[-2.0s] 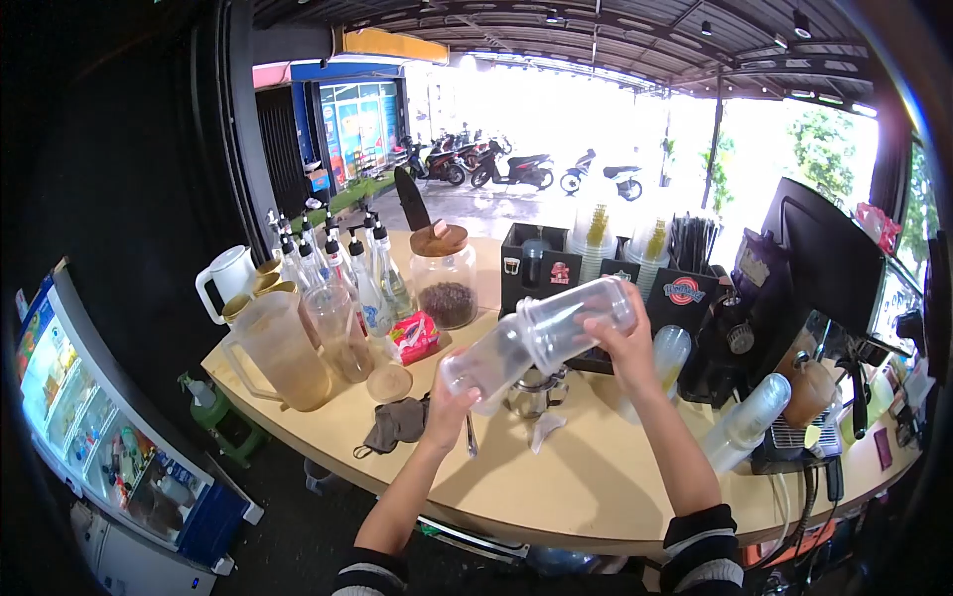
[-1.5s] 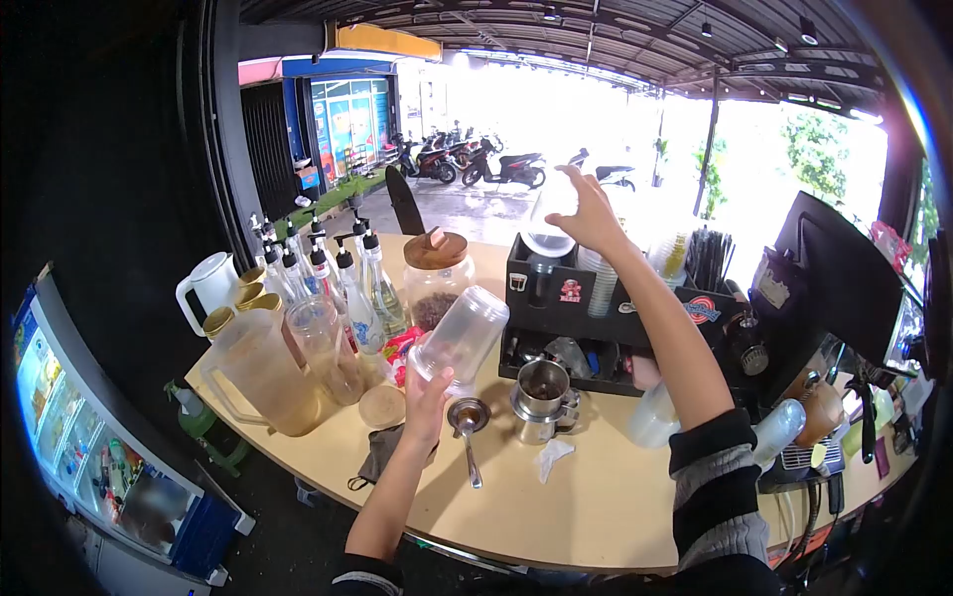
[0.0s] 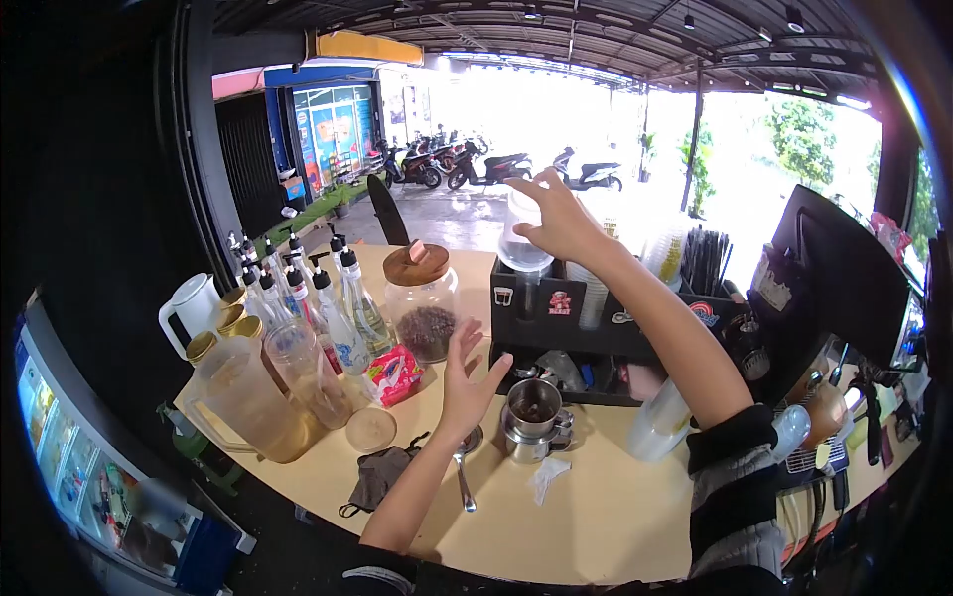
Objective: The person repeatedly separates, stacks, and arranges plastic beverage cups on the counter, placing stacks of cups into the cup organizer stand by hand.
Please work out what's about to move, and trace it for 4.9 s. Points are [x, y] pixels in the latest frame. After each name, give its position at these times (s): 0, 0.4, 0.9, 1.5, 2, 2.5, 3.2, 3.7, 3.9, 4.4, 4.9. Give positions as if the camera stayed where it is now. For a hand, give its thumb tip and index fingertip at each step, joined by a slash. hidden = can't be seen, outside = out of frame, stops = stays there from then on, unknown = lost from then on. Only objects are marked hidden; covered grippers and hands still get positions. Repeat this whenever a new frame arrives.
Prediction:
clear plastic cup: [526, 232] [526, 259] [525, 270] [530, 277] [530, 277] [530, 277] [530, 277] [530, 277] [530, 277] [530, 277] hidden
clear cup with yellow print: hidden hidden hidden hidden hidden [691, 437] [716, 415] [609, 440] [578, 451] [543, 444] [515, 232]
stack of clear plastic cups: [660, 422] [660, 422] [660, 422] [660, 422] [684, 418] [693, 459] [678, 478] [684, 465] stops
left hand: [509, 359]/[471, 321] [505, 380]/[490, 347] [508, 399]/[495, 364] [645, 492]/[645, 441] [678, 461]/[656, 404] [684, 485]/[672, 439] [676, 491]/[668, 422] [586, 449]/[571, 394] [562, 473]/[547, 411] [523, 449]/[500, 390] [515, 225]/[492, 169]
right hand: [518, 230]/[511, 181] [517, 266]/[511, 225] [521, 286]/[524, 247] [676, 443]/[684, 445] [690, 502]/[697, 493] [661, 488]/[710, 437] [694, 468]/[744, 415] [646, 488]/[676, 438] [630, 478]/[618, 452] [588, 486]/[583, 453] [587, 467]/[594, 450]

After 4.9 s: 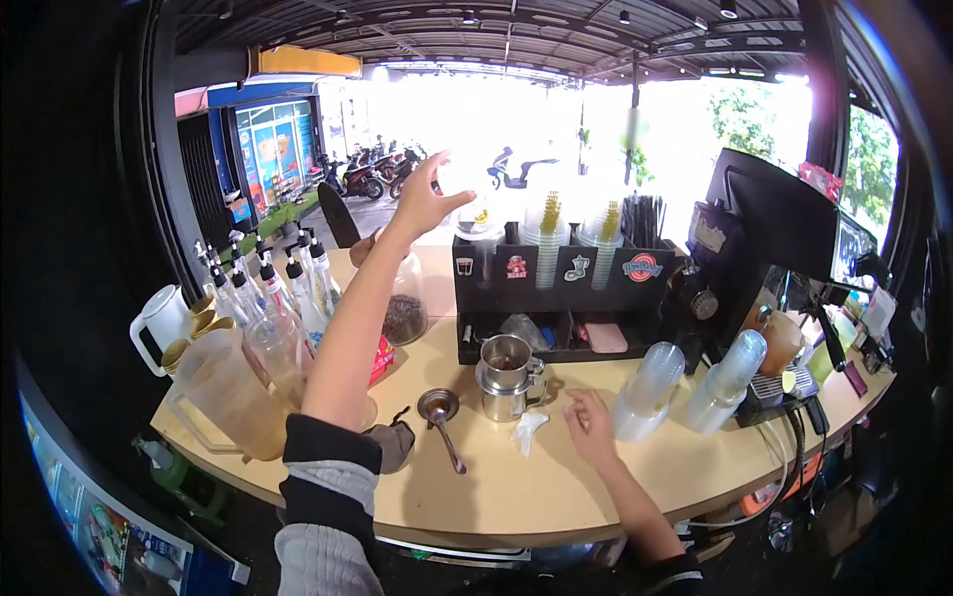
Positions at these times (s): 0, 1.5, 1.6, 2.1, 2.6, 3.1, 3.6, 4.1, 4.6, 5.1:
clear cup with yellow print: [474, 201] [488, 240] [488, 240] [488, 240] [488, 240] [488, 240] [488, 240] [488, 240] [488, 240] hidden
clear cup with yellow print: hidden hidden hidden [651, 378] [660, 358] [612, 352] [589, 368] [585, 369] [534, 326] [477, 194]
stack of clear plastic cups: [649, 390] [649, 390] [649, 390] [649, 393] [641, 409] [650, 391] stops
left hand: [473, 196]/[449, 151] [522, 288]/[522, 260] [560, 357]/[564, 331] [651, 434]/[642, 375] [648, 436]/[638, 378] [614, 364]/[584, 311] [577, 384]/[555, 341] [574, 383]/[552, 347] [512, 324]/[491, 308] [487, 185]/[460, 148]
right hand: [565, 411]/[568, 395] [571, 411]/[574, 407] [585, 411]/[590, 409] [632, 426]/[672, 372] [647, 406]/[682, 352] [660, 392]/[676, 324] [646, 362]/[620, 350] [637, 370]/[618, 351] [601, 375]/[595, 345] [557, 421]/[557, 401]

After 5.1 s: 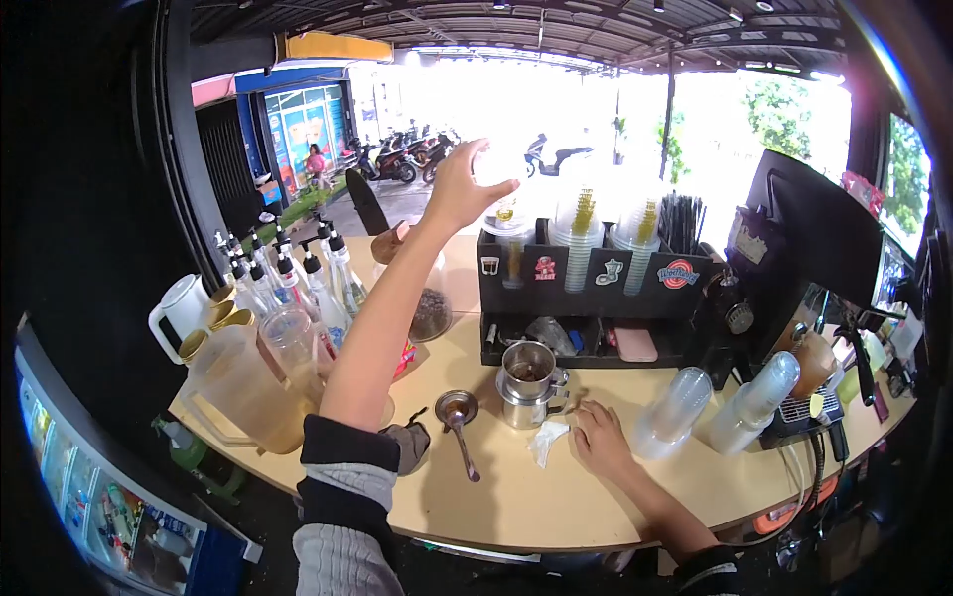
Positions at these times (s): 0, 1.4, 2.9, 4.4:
clear cup with yellow print: [503, 191] [513, 232] stops
clear cup with yellow print: hidden hidden [682, 401] [618, 398]
left hand: [514, 181]/[485, 140] [524, 238]/[505, 204] [676, 451]/[666, 406] [594, 440]/[585, 375]
right hand: [578, 432]/[579, 411] [577, 428]/[577, 410] [656, 449]/[691, 396] [665, 376]/[640, 374]

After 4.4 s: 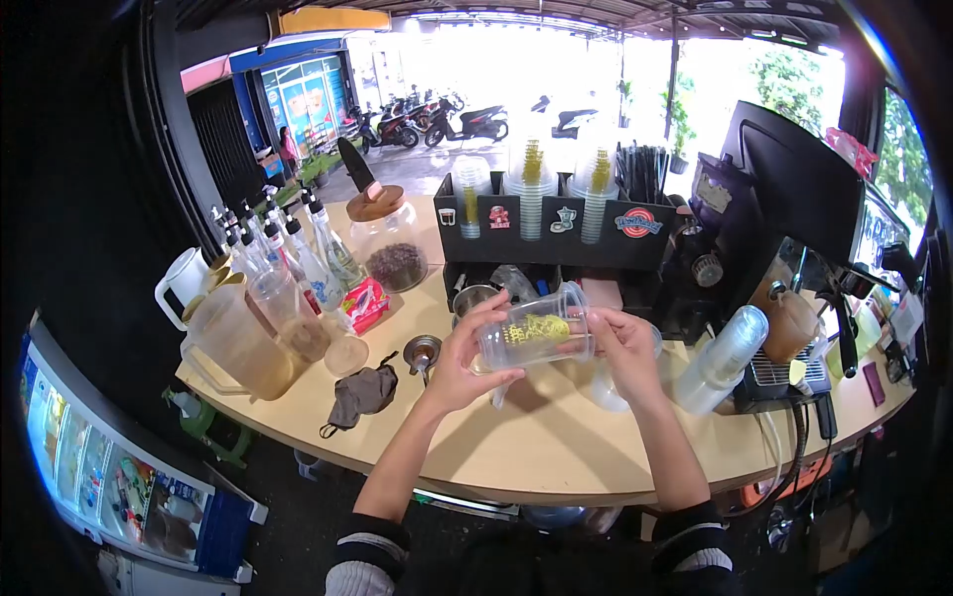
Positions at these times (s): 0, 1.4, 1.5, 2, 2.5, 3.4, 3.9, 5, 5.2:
clear cup with yellow print: [535, 331] [521, 328] [513, 324] [405, 150] [464, 151] [468, 176] [470, 184] stops
stack of clear plastic cups: [618, 372] [618, 372] [618, 372] [618, 372] [618, 372] [618, 372] [618, 372] [635, 342] [630, 343]
left hand: [522, 375]/[506, 309] [509, 337]/[479, 296] [489, 319]/[471, 296] [422, 157]/[382, 126] [476, 155]/[460, 120] [477, 187]/[460, 151] [519, 342]/[520, 313] [621, 390]/[606, 334] [615, 393]/[601, 335]
right hand: [591, 314]/[569, 312] [572, 326]/[556, 319] [565, 326]/[551, 317] [545, 342]/[552, 315] [533, 372]/[539, 352] [535, 372]/[538, 352] [542, 370]/[547, 370] [624, 368]/[632, 343] [612, 374]/[625, 344]

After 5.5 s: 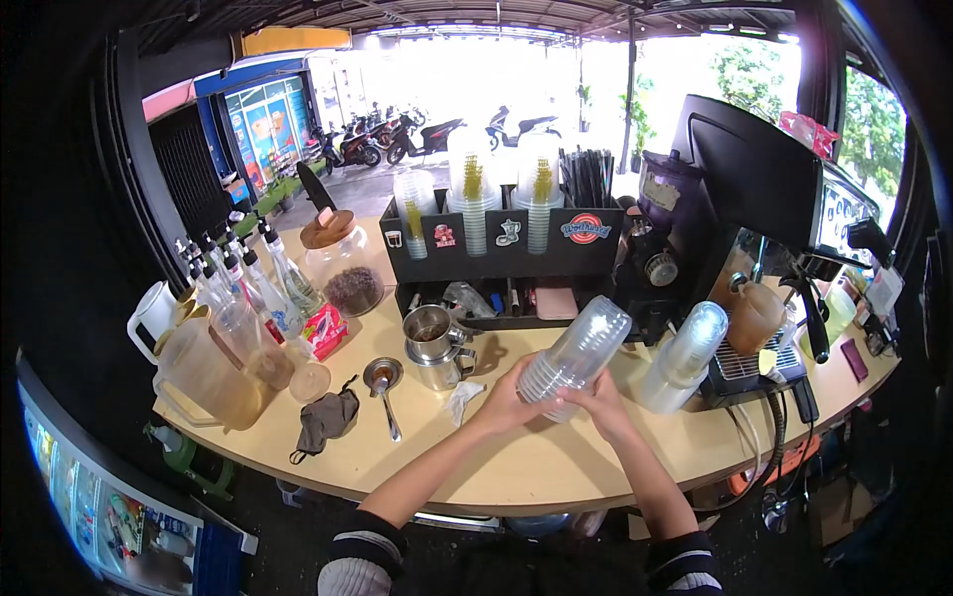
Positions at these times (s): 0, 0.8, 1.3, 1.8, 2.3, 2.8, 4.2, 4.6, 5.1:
clear cup with yellow print: [590, 340] [583, 330] [482, 335] [467, 351] [473, 353] [461, 348] [386, 155] [411, 188] [413, 201]
stack of clear plastic cups: [566, 371] [557, 386] [549, 391] stops
left hand: [561, 401]/[547, 355] [553, 418]/[539, 358] [477, 373]/[442, 313] [453, 376]/[433, 327] [451, 368]/[449, 333] [430, 349]/[436, 329] [395, 158]/[371, 126] [417, 187]/[401, 159] [418, 200]/[394, 164]
right hand: [557, 392]/[574, 356] [565, 378]/[599, 311] [517, 380]/[540, 291] [518, 343]/[500, 336] [520, 343]/[504, 334] [504, 336]/[491, 330] [473, 338]/[475, 301] [476, 341]/[475, 306] [489, 350]/[485, 321]

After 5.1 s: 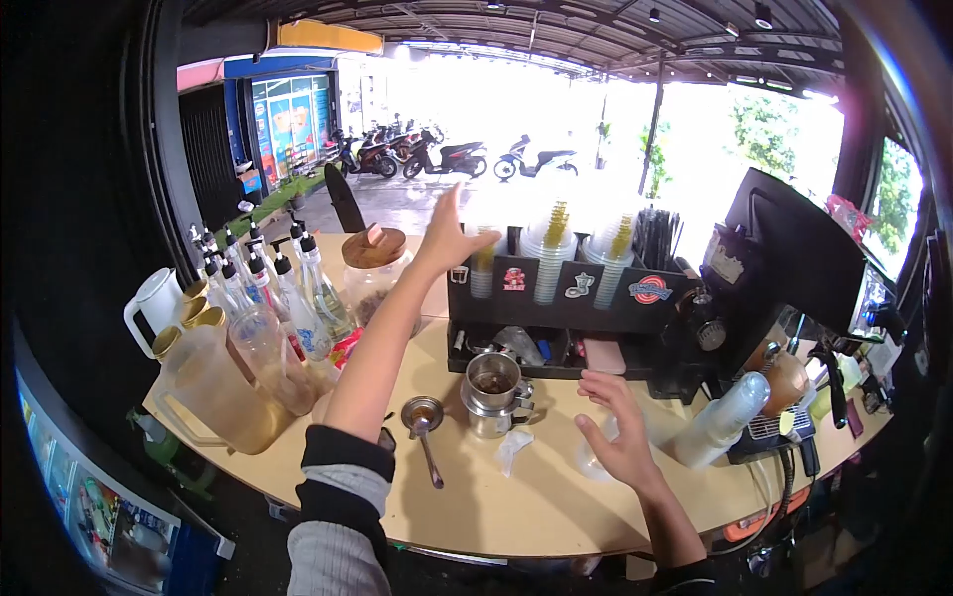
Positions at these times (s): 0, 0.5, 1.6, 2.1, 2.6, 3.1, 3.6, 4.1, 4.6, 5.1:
clear cup with yellow print: hidden [624, 435] [703, 400] [636, 431] [513, 438] [486, 441] [470, 411] [454, 192] [485, 203] [486, 219]
left hand: [497, 238]/[471, 192] [596, 440]/[592, 421] [628, 487]/[600, 431] [600, 475]/[568, 402] [497, 472]/[478, 411] [470, 472]/[461, 408] [451, 410]/[428, 368] [469, 209]/[431, 156] [501, 205]/[472, 166] [498, 227]/[467, 188]
right hand: [583, 416]/[584, 387] [624, 457]/[661, 415] [662, 442]/[703, 397] [638, 463]/[687, 404] [575, 451]/[567, 420] [541, 443]/[523, 425] [515, 436]/[506, 409] [588, 430]/[606, 396] [574, 419]/[590, 389] [573, 419]/[590, 386]

